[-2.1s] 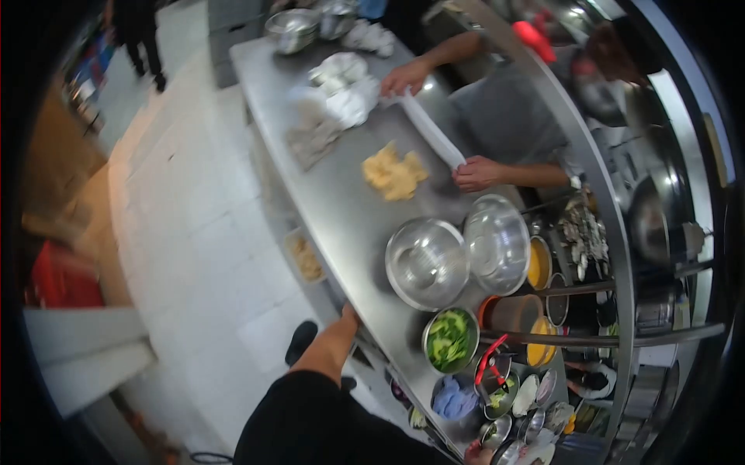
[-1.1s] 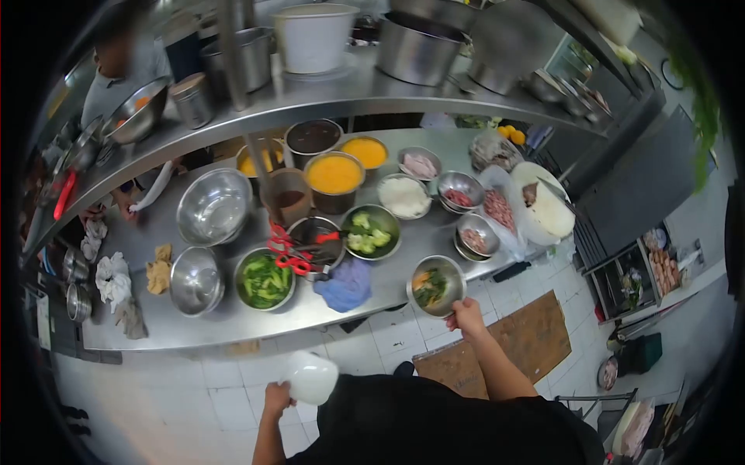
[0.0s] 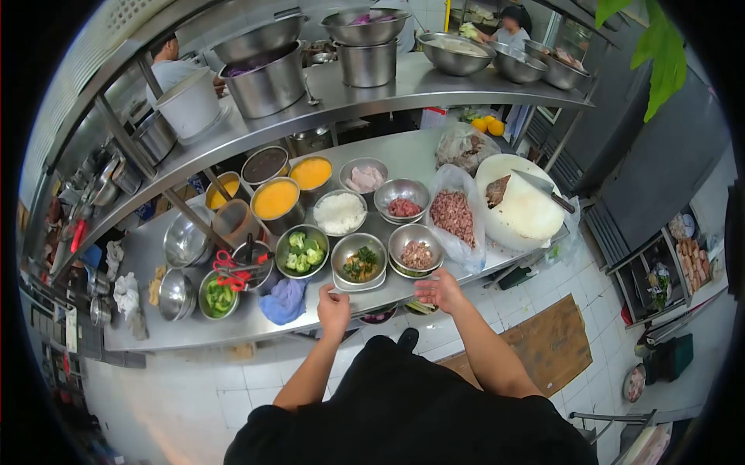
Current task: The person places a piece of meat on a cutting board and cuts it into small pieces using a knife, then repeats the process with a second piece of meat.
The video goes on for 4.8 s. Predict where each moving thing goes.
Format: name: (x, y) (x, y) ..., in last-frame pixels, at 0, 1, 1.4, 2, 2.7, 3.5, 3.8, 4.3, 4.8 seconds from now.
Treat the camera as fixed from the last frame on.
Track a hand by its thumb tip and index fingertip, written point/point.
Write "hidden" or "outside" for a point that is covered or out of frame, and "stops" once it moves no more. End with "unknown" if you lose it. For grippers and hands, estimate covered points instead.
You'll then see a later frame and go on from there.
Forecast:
stacked steel bowls with chopped meat: (414, 250) (409, 224) (402, 207) (401, 206) (401, 206) (401, 206) (401, 206) (400, 204) (422, 173)
round white plate: hidden hidden hidden hidden hidden hidden (186, 364) (244, 391) (368, 203)
left hand: (343, 288)/(339, 284) (402, 171)/(392, 170) (361, 236)/(361, 237) (308, 413)/(299, 418) (194, 335)/(195, 335) (192, 335)/(192, 335) (187, 369)/(187, 377) (229, 417)/(217, 408) (348, 212)/(336, 208)
right hand: (433, 267)/(422, 273) (416, 244)/(405, 245) (402, 228)/(391, 227) (403, 279)/(401, 270) (421, 302)/(420, 278) (403, 310)/(417, 279) (405, 280)/(415, 275) (403, 214)/(397, 219) (435, 188)/(428, 194)

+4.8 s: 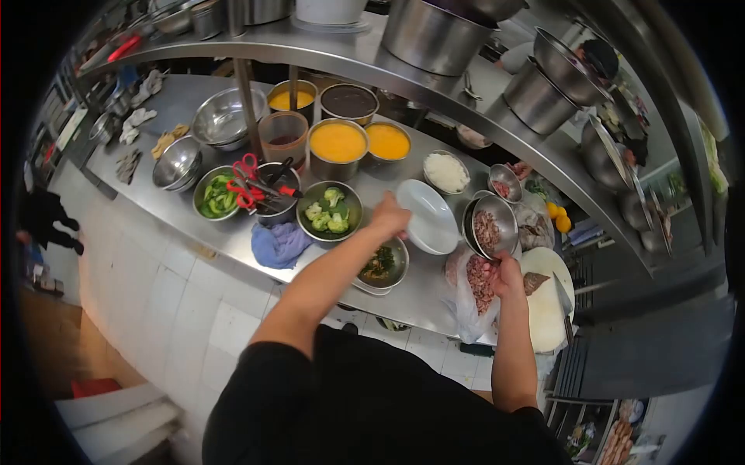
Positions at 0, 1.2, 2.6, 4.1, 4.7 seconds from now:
stacked steel bowls with chopped meat: (491, 226) (452, 211) stops
round white plate: (427, 216) (431, 232) stops
kitchen knife with dark handle: (563, 302) (563, 302) (581, 314) (569, 318) (567, 319)
piece of brown meat: (534, 282) (534, 282) (554, 316) (553, 323) (554, 324)
left hand: (404, 211)/(394, 198) (309, 437)/(301, 432) (563, 309)/(567, 292) (557, 322)/(560, 317) (555, 323)/(560, 317)
right hand: (493, 249)/(483, 249) (458, 384)/(460, 387) (592, 337)/(593, 330) (585, 340)/(586, 334) (582, 336)/(585, 333)

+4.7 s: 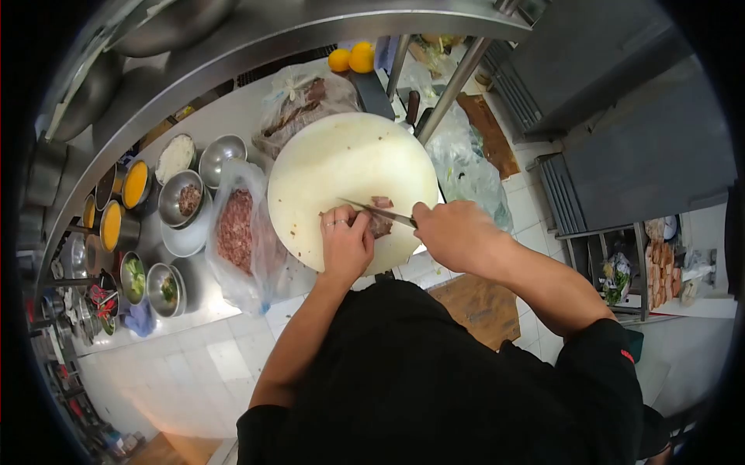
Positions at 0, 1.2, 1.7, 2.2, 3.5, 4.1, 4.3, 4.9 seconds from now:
kitchen knife with dark handle: (382, 212) (371, 218) (359, 213) (349, 211) (348, 214) (340, 224) stops
piece of brown meat: (377, 223) (370, 223) (368, 222) (362, 219) (360, 214) stops
left hand: (364, 228)/(368, 214) (348, 228)/(353, 212) (348, 226)/(350, 215) (336, 226)/(337, 215) (334, 225)/(333, 217) (325, 227)/(324, 220) stops
right hand: (419, 232)/(427, 220) (405, 236)/(414, 224) (396, 229)/(405, 211) (392, 239)/(393, 202) (382, 230)/(389, 202) (372, 247)/(386, 235) (387, 255)/(392, 242) (378, 247)/(391, 235)

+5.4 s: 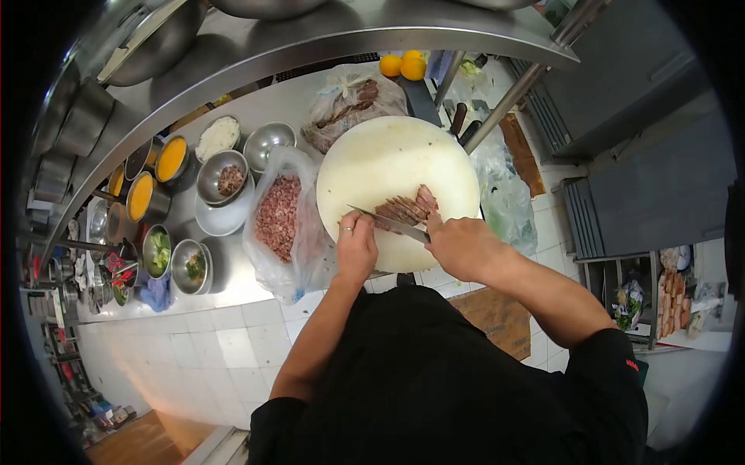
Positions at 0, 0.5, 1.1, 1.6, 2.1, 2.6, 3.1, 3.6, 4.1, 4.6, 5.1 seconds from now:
kitchen knife with dark handle: (393, 224) (404, 219) (452, 242) (479, 237) (472, 226) (447, 193) (425, 195) (422, 202) (425, 205) (429, 220) (425, 212)
piece of brown meat: (400, 210) (409, 213) (415, 229) (436, 238) (435, 238) (425, 227) (426, 228) (427, 222) (426, 222) (421, 217) (419, 223)
left hand: (370, 220)/(371, 215) (374, 214)/(369, 198) (433, 222)/(429, 197) (446, 264)/(448, 216) (443, 237)/(450, 212) (420, 212)/(417, 197) (422, 212)/(420, 207) (419, 211)/(416, 208) (416, 218)/(415, 210) (414, 220)/(414, 212) (408, 217)/(407, 213)
right hand: (435, 245)/(442, 233) (438, 234)/(454, 228) (459, 268)/(458, 278) (483, 282)/(477, 285) (486, 256)/(487, 264) (482, 234)/(484, 222) (463, 214)/(466, 207) (454, 225)/(464, 216) (465, 231)/(467, 220) (468, 249)/(471, 242) (462, 238)/(464, 229)

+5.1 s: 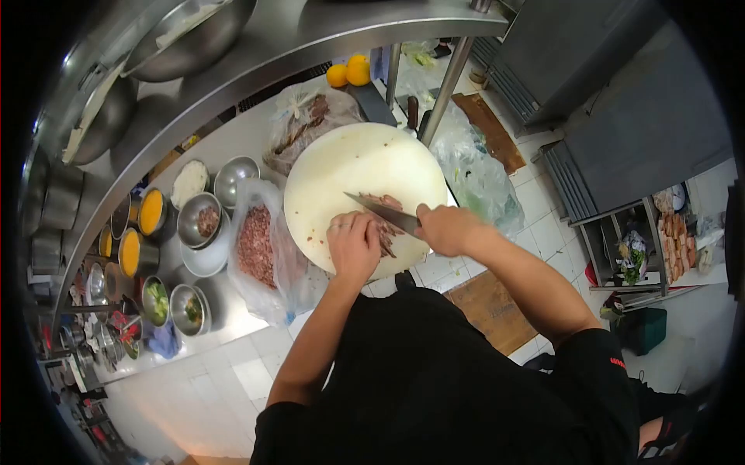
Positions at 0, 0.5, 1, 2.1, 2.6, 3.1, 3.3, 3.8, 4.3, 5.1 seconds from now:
kitchen knife with dark handle: (388, 214) (372, 211) (375, 216) (378, 213) (378, 224) (376, 228) (379, 227) (378, 229) (374, 231) (374, 237)
left hand: (373, 222)/(371, 218) (372, 226)/(371, 219) (372, 225)/(369, 220) (372, 229)/(369, 222) (371, 229)/(368, 223) (369, 236)/(366, 229) (368, 236)/(366, 229) (369, 235)/(366, 231) (362, 242)/(361, 236) (364, 242)/(362, 236)
right hand: (431, 232)/(431, 222) (424, 230)/(418, 213) (425, 230)/(424, 219) (429, 228)/(424, 217) (429, 242)/(426, 227) (427, 251)/(424, 234) (428, 247)/(424, 232) (429, 248)/(426, 234) (420, 256)/(421, 240) (422, 259)/(418, 242)

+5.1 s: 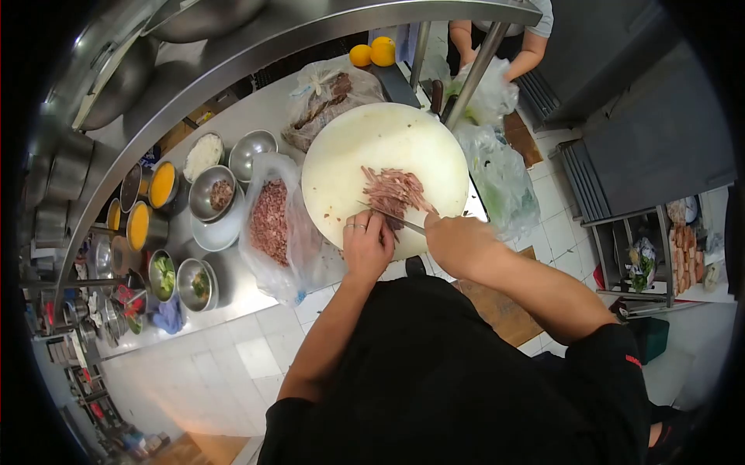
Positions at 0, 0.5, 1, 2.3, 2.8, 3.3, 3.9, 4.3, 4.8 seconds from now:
kitchen knife with dark handle: (395, 217) (379, 213) (375, 213) (379, 215) (392, 208) (417, 202) (428, 202) (413, 210) (399, 221)
left hand: (384, 222)/(382, 215) (381, 226)/(380, 217) (381, 225)/(380, 218) (384, 238)/(381, 227) (381, 228)/(373, 222) (382, 222)/(372, 218) (396, 220)/(391, 217) (398, 225)/(398, 217) (391, 227)/(389, 219)
right hand: (442, 243)/(439, 225) (434, 242)/(432, 226) (430, 230)/(427, 218) (424, 226)/(421, 221) (431, 226)/(426, 221) (446, 236)/(441, 234) (451, 232)/(447, 226) (457, 232)/(452, 220) (450, 241)/(456, 228)

